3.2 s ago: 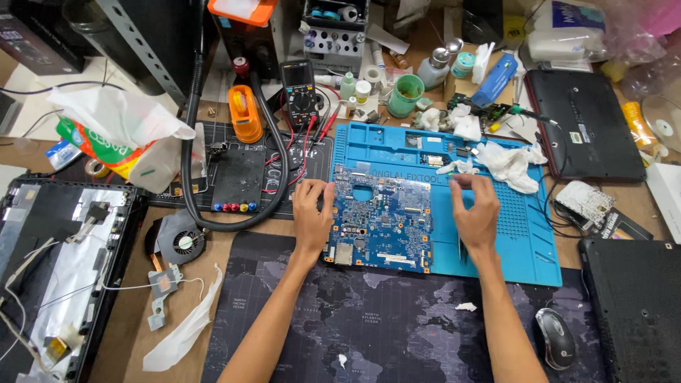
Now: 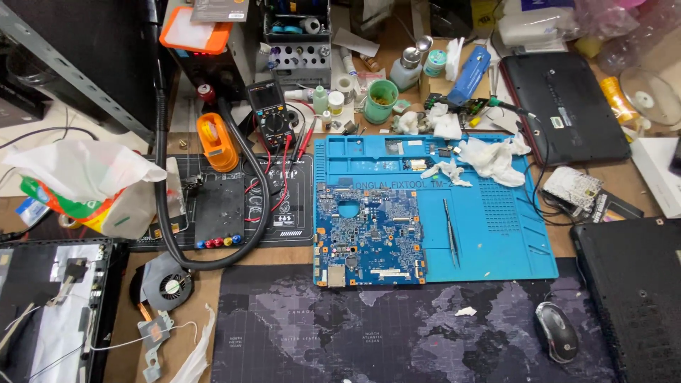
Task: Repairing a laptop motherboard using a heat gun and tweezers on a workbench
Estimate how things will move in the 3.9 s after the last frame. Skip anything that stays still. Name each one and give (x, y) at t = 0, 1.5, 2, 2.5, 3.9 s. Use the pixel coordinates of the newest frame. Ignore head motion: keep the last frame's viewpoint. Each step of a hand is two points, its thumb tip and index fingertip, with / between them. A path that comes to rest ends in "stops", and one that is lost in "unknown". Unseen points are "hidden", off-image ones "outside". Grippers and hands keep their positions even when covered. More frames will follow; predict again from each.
black hot air gun with hose: (161, 85) (161, 85) (161, 85) (144, 55) (397, 256)

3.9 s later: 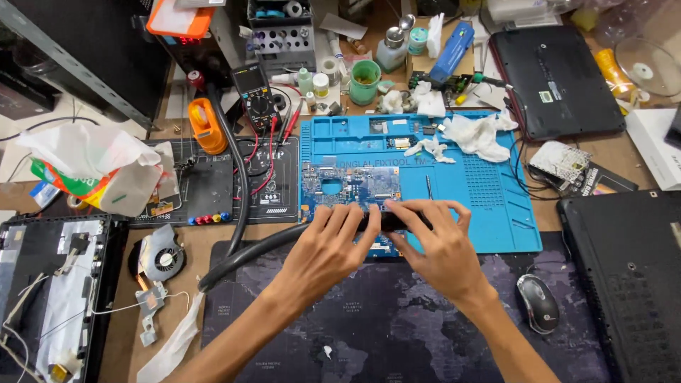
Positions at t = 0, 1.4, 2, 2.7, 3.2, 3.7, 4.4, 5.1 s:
black hot air gun with hose: (367, 221) (309, 197) (325, 139) (352, 111) (348, 112) (353, 112) (348, 107) (347, 108)
metal tweezers: (430, 191) (430, 191) (428, 161) (405, 156) stops
left hand: (355, 222)/(372, 213) (298, 186)/(301, 185) (338, 136)/(331, 133) (371, 126)/(368, 125) (369, 126)/(367, 124) (373, 128)/(370, 129) stops
right hand: (391, 231)/(389, 207) (425, 213)/(435, 199) (418, 170)/(421, 160) (395, 160)/(398, 154) (390, 163)/(394, 157) stops

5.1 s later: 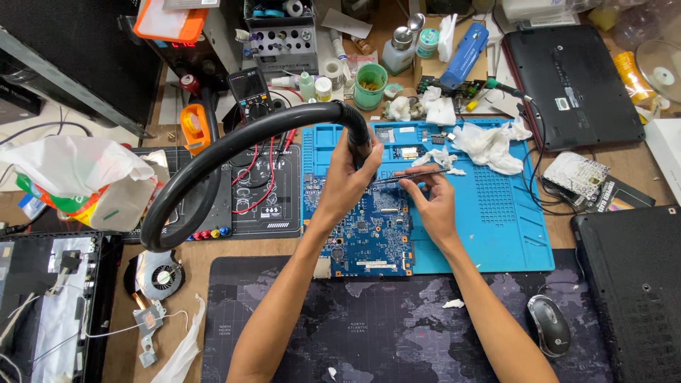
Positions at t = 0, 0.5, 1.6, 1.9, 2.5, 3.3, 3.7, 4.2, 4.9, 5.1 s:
metal tweezers: (411, 176) (410, 175) (407, 176) (407, 175) (407, 177) (408, 174) (407, 173) (409, 172) (409, 170) (423, 164)
right hand: (399, 179)/(404, 174) (398, 181)/(403, 174) (397, 181)/(401, 174) (397, 181)/(401, 175) (398, 180)/(402, 175) (398, 180)/(401, 175) (398, 181)/(401, 174) (396, 182)/(399, 174) (397, 180)/(400, 173) (416, 171)/(410, 167)

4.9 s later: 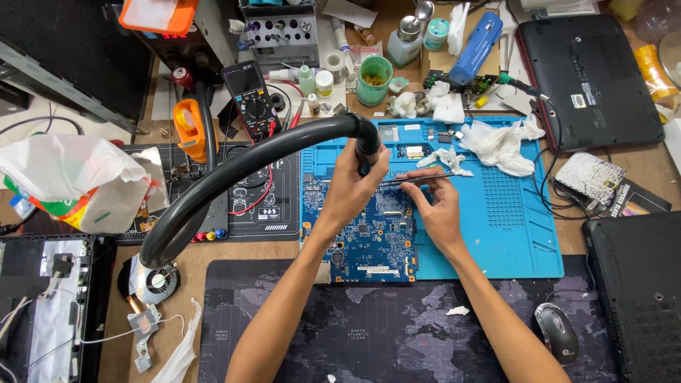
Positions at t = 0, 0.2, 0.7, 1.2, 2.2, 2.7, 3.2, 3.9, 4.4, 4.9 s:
black hot air gun with hose: (367, 147) (369, 147) (384, 161) (425, 183) (420, 178) (389, 161) (367, 153) (367, 148) (369, 140) (371, 143)
metal tweezers: (416, 179) (431, 172) (436, 220) (436, 220) (436, 220) (436, 220) (436, 220) (434, 201) (441, 177) (432, 176)
left hand: (389, 153)/(385, 156) (391, 154)/(387, 161) (406, 167)/(401, 174) (453, 195)/(436, 202) (448, 189)/(442, 191) (417, 171)/(410, 173) (392, 162)/(390, 164) (390, 154)/(389, 156) stops
right hand: (402, 184)/(405, 177) (422, 175)/(416, 170) (436, 239)/(445, 215) (537, 332)/(556, 312) (534, 330)/(557, 313) (451, 265)/(453, 249) (434, 209)/(435, 195) (424, 214)/(429, 193) (426, 177)/(425, 165) (424, 174)/(427, 165)

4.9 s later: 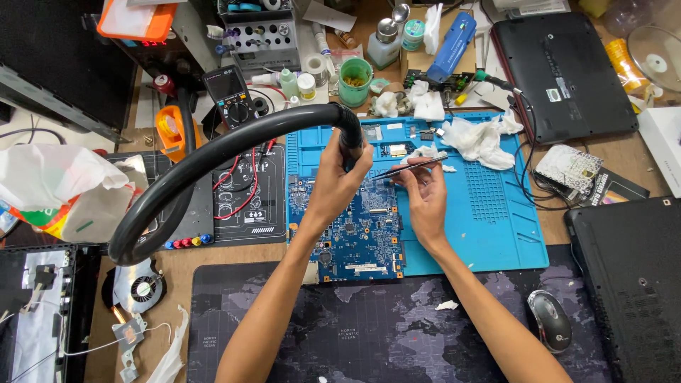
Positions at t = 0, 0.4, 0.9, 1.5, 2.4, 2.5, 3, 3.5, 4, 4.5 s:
metal tweezers: (409, 168) (405, 169) (405, 169) (406, 171) (405, 171) (404, 171) (398, 173) (396, 174) stops
left hand: (370, 146)/(368, 150) (371, 151)/(370, 151) (369, 149)/(373, 133) (372, 148)/(376, 127) (373, 151)/(375, 148) (373, 149)/(374, 148) (371, 142)/(367, 147) stops
right hand: (406, 170)/(409, 161) (403, 172)/(406, 163) (401, 173)/(404, 165) (397, 173)/(402, 165) (397, 174)/(401, 166) (397, 174)/(399, 167) (391, 176)/(395, 172) (389, 177)/(392, 174) stops

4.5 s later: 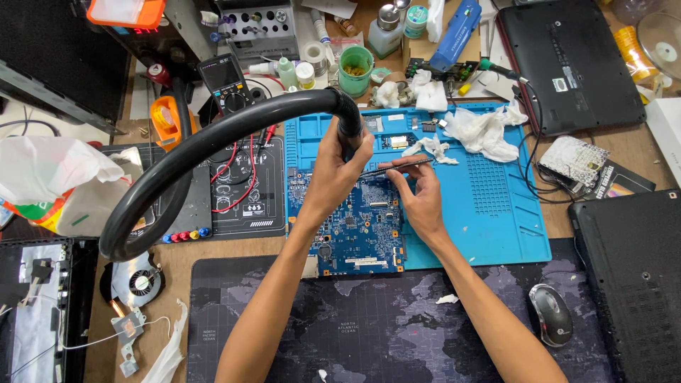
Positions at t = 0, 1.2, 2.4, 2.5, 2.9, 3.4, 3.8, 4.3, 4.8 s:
black hot air gun with hose: (349, 126) (348, 124) (348, 125) (348, 125) (350, 126) (347, 125) (348, 125) (347, 126) (296, 149)
left hand: (371, 133)/(369, 138) (370, 133)/(368, 136) (370, 133)/(366, 139) (370, 133)/(367, 139) (372, 134)/(369, 140) (370, 132)/(368, 138) (371, 133)/(367, 139) (371, 134)/(368, 140) (306, 134)/(308, 136)
right hand: (389, 170)/(391, 165) (386, 175)/(387, 168) (386, 175)/(388, 168) (385, 175)/(387, 168) (389, 170)/(392, 164) (389, 170)/(390, 166) (388, 170)/(390, 166) (393, 168)/(392, 165) (408, 167)/(396, 162)

